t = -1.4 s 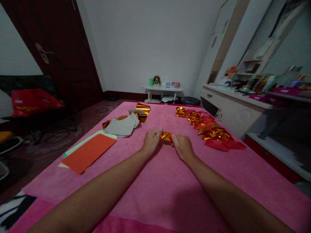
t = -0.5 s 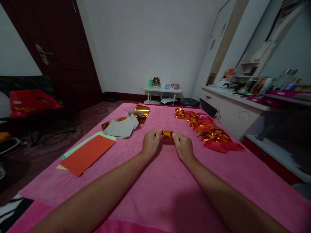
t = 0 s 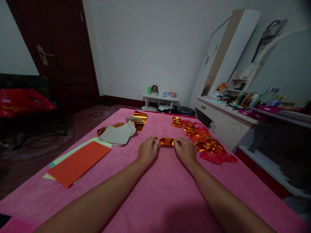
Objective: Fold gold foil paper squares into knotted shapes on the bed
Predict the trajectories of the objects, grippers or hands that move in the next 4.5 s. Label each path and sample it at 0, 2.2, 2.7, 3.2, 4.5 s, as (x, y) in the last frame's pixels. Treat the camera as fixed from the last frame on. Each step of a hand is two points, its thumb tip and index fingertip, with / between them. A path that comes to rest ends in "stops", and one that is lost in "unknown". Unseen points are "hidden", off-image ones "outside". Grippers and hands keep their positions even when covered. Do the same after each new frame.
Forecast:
gold foil square with white backing: (117, 135) (116, 131) (118, 132) (147, 127) (163, 146)
left hand: (158, 142)/(158, 140) (130, 143)/(128, 135) (124, 138)/(121, 139) (141, 133)/(148, 132) (159, 145)/(154, 136)

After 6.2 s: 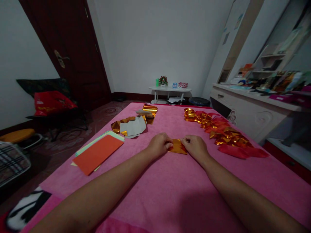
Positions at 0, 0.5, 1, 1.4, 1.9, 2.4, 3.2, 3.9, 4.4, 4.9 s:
gold foil square with white backing: (177, 146) (178, 147) (172, 142) (169, 143) (175, 146) (173, 145) (179, 142) (179, 140) (178, 139) (178, 137)
left hand: (173, 145)/(173, 145) (170, 145)/(170, 144) (187, 142)/(184, 137) (189, 143)/(183, 132) (171, 142)/(167, 132) (163, 134)/(163, 127) (172, 136)/(171, 134) (174, 140)/(174, 132) (174, 140)/(173, 131) (169, 131)/(172, 133)
right hand: (184, 139)/(185, 144) (157, 155)/(168, 137) unknown

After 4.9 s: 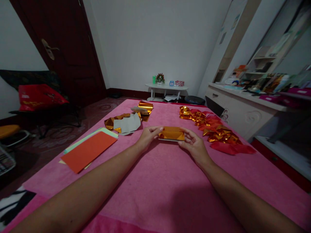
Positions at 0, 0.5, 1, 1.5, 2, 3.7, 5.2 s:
left hand: (163, 128)/(166, 130) (162, 126)/(166, 130) (165, 134)/(163, 125) (163, 130)/(165, 116) (164, 143)/(172, 128) (166, 140)/(159, 124) (165, 133)/(162, 128)
right hand: (179, 142)/(180, 129) (186, 133)/(185, 134) (182, 130)/(183, 131) (175, 132)/(175, 127) (175, 138)/(175, 130) unknown

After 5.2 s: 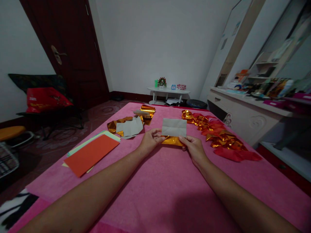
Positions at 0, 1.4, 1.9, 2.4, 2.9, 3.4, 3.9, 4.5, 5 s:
gold foil square with white backing: (173, 133) (170, 138) (172, 140) (170, 140) (170, 139) (171, 139) (172, 140) (169, 138) (169, 136)
left hand: (168, 138)/(164, 133) (178, 158)/(173, 147) (172, 156)/(172, 148) (174, 156)/(163, 151) (167, 150)/(161, 143) (169, 146)/(168, 143) (167, 144)/(165, 144) (161, 135)/(161, 136) (161, 133)/(161, 135)
right hand: (180, 136)/(180, 142) (177, 142)/(180, 145) (167, 148)/(161, 137) (171, 152)/(174, 141) (172, 150)/(175, 141) (174, 148)/(174, 143) (175, 145)/(174, 146) (179, 140)/(177, 138) (179, 139)/(181, 141)

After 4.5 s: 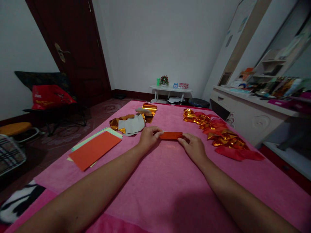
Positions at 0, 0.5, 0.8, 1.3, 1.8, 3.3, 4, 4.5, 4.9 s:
left hand: (162, 132)/(163, 133) (163, 131)/(163, 133) (162, 131)/(162, 133) (163, 128)/(161, 125) (164, 130)/(166, 129) (171, 139)/(174, 136) (170, 141)/(171, 132) (171, 137)/(173, 135) (170, 136)/(170, 136)

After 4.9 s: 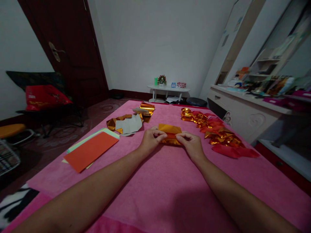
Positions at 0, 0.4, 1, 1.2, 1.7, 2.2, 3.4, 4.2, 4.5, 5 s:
gold foil square with white backing: (170, 135) (170, 135) (170, 138) (169, 136) (171, 139) (171, 138) (170, 136) (169, 146) (168, 143) (168, 143)
left hand: (167, 135)/(167, 136) (165, 136)/(166, 130) (166, 135)/(166, 134) (164, 131)/(165, 133) (167, 133)/(167, 134) (170, 134)/(171, 137) (165, 124)/(162, 130) (168, 126)/(162, 137) (164, 124)/(158, 136) (162, 124)/(157, 136)
right hand: (177, 136)/(176, 136) (177, 138)/(178, 130) (178, 136)/(178, 135) (179, 135)/(178, 135) (178, 136)/(177, 138) (175, 135)/(172, 136) (181, 132)/(178, 135) (170, 137)/(171, 142) (171, 136)/(174, 143) (172, 134)/(183, 143)

